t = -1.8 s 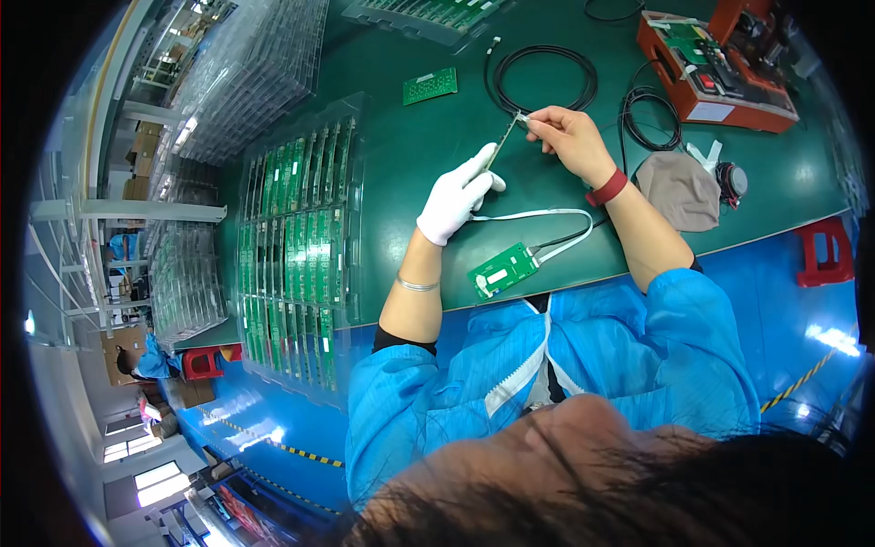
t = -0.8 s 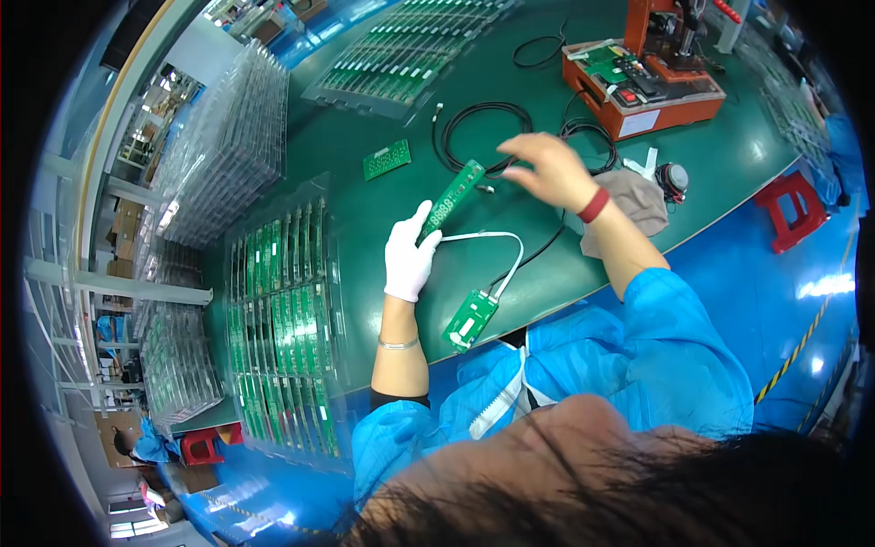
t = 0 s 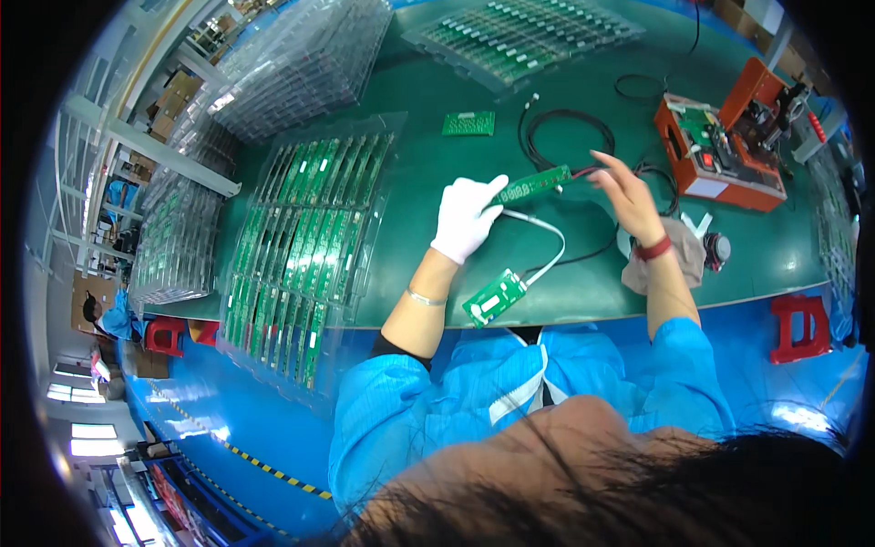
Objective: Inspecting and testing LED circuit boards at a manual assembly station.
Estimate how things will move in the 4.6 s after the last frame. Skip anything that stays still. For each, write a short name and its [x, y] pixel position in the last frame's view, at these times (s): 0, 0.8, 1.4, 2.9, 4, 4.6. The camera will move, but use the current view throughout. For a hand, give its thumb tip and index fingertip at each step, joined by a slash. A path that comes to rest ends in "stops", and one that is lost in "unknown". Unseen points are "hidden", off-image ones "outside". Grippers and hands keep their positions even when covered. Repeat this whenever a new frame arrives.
left hand: [497, 212]/[504, 181] [468, 187]/[476, 186] [476, 190]/[477, 173] [469, 189]/[474, 173] [471, 184]/[483, 180] [493, 203]/[489, 181]
right hand: [603, 179]/[596, 159] [584, 186]/[572, 179] [580, 188]/[569, 168] [578, 191]/[565, 173] [574, 204]/[568, 176] [572, 203]/[567, 179]

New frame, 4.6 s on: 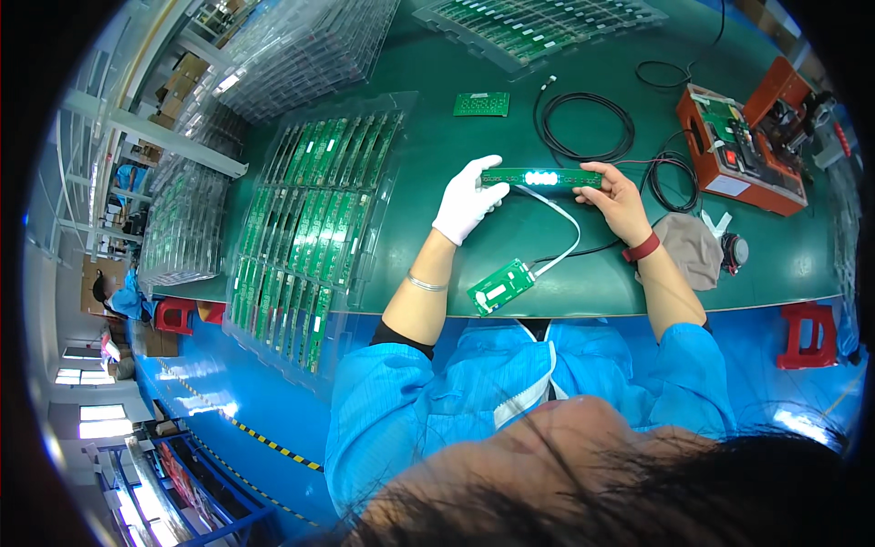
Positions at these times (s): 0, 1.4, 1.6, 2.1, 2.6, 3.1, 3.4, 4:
left hand: [503, 188]/[499, 165] [487, 181]/[499, 166] stops

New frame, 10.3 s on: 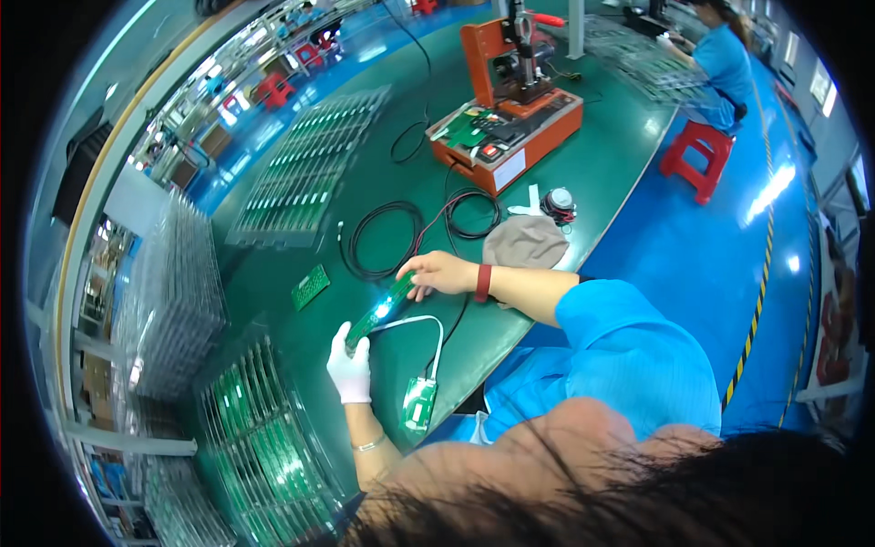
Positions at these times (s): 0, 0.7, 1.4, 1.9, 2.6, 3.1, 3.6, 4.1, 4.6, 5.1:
long green LED circuit board: [381, 309] [385, 306] [393, 308] [392, 299] [389, 297] [390, 299] [390, 300] [392, 298] [396, 297] [392, 287]
left hand: [363, 344]/[346, 324] [368, 343]/[351, 327] [376, 346]/[359, 329] [376, 335]/[361, 319] [376, 336]/[361, 320] [374, 338]/[359, 322] [374, 338]/[358, 322] [374, 339]/[360, 323] [379, 335]/[365, 320] [380, 333]/[367, 319]
right hand: [418, 279]/[400, 279] [419, 277]/[402, 273] [416, 291]/[414, 282] [415, 266]/[408, 259] [586, 209]/[569, 177] [577, 211]/[561, 188] [574, 208]/[558, 190] [565, 206]/[552, 187] [498, 164]/[484, 153] [442, 230]/[424, 216]

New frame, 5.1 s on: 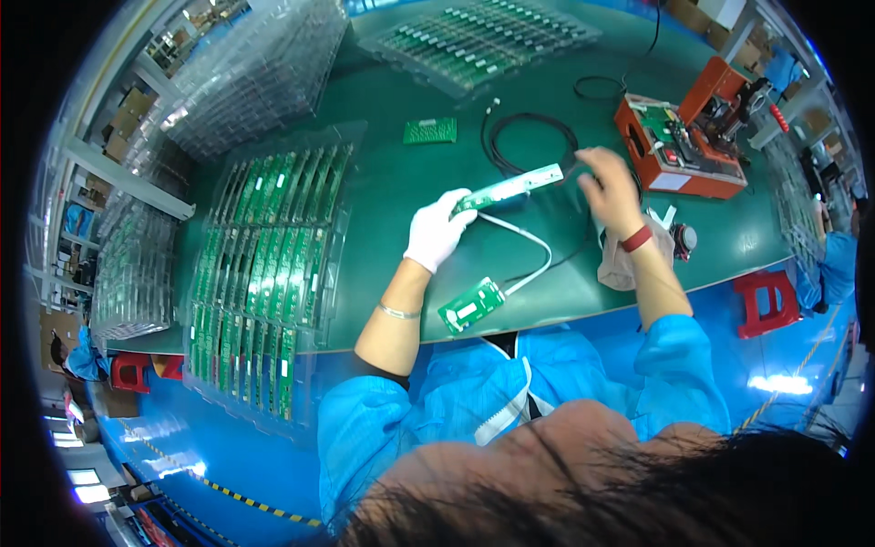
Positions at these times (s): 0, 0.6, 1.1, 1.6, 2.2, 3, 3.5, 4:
long green LED circuit board: [510, 189] [502, 199] [497, 197] [476, 183] [507, 189] [302, 369] stops
white ribbon cable: [545, 246] [545, 246] [545, 246] [539, 289] [546, 291] stops
red and black power wire: [574, 167] [531, 170] [526, 181] [575, 218] stops
left hand: [469, 219]/[464, 199] [484, 234]/[482, 198] [476, 227]/[478, 191] [475, 207]/[464, 172] [490, 207]/[491, 178] [290, 360]/[286, 351] [303, 369]/[303, 367] [303, 368]/[303, 365]
right hand: [589, 178]/[585, 155] [527, 176]/[520, 179] [527, 184]/[523, 192] [478, 240]/[482, 242] [490, 236]/[492, 237] [497, 213]/[491, 216] stops

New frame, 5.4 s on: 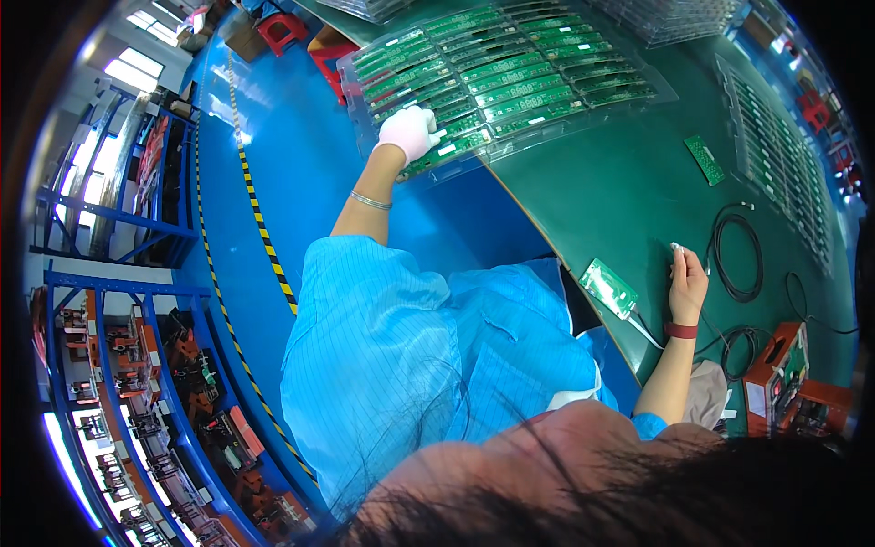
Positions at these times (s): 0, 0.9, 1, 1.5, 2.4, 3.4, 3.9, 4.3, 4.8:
long green LED circuit board: [448, 131] [684, 211] [689, 209] [687, 210] [701, 216] [695, 255] [705, 263] [704, 263] [706, 255]
white ribbon cable: [645, 332] [647, 333] [649, 330] [664, 333] [678, 323] stops
red and black power wire: [713, 326] [713, 326] [713, 326] [713, 326] [712, 325] [723, 269] hidden hidden hidden
left hand: [432, 137]/[424, 134] [692, 202]/[696, 200] [692, 199]/[697, 198] [693, 201]/[700, 198] [693, 220]/[704, 208] [677, 256]/[689, 250] [683, 266]/[705, 254] [678, 256]/[696, 244] [681, 230]/[685, 212]
right hand: [676, 252]/[672, 247] [674, 258]/[671, 258] [674, 257]/[670, 258] [665, 257]/[659, 262] [671, 256]/[665, 260] [716, 270]/[707, 261] [731, 280]/[728, 268] [734, 280]/[727, 272] [740, 292]/[737, 281]

